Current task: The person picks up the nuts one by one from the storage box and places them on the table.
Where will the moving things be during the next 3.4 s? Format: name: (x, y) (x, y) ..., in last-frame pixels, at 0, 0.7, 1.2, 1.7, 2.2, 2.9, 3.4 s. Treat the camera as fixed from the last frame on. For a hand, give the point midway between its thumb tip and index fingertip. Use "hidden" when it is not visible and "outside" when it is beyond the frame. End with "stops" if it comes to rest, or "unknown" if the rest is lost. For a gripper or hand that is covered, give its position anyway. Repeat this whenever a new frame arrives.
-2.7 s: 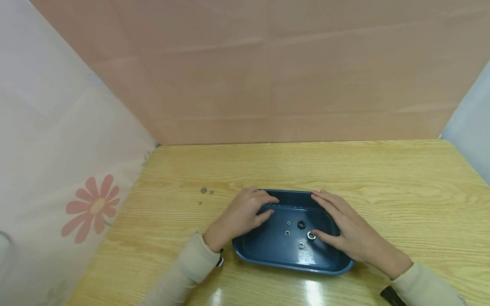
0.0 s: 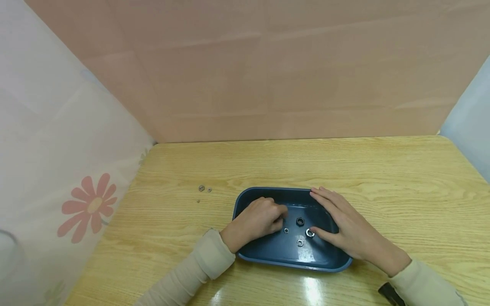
left hand: (288, 223) (288, 224) (288, 220) (287, 221) (284, 219) (278, 214) (265, 198)

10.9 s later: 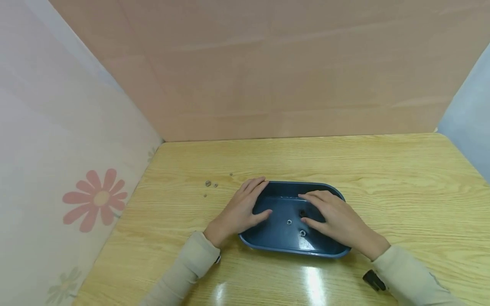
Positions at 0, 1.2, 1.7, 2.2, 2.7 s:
large black nut: (303, 213) (305, 214) (306, 214) (311, 209) (324, 201)
right hand: (306, 211) (311, 224) (310, 219) (315, 213) (328, 205)

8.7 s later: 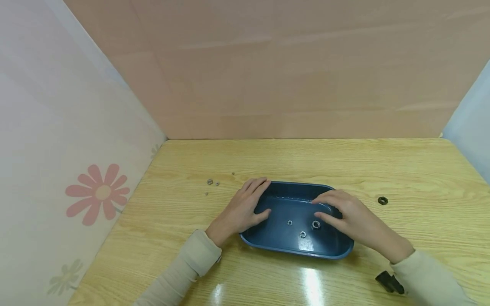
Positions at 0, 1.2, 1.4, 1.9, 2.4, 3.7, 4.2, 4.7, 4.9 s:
small silver nut: (289, 222) (289, 222) (289, 222) (289, 222) (289, 222) (292, 222) (292, 221) (295, 216) (301, 212)

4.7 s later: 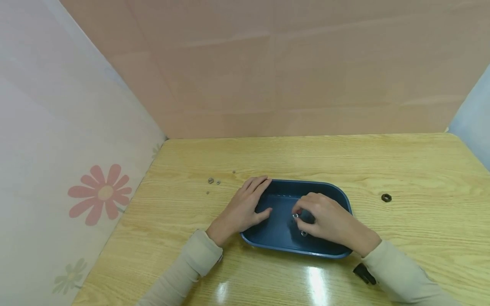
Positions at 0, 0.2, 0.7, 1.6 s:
small silver nut: (296, 215) (302, 211) (315, 200) (329, 191)
right hand: (300, 220) (307, 215) (321, 204) (337, 195)

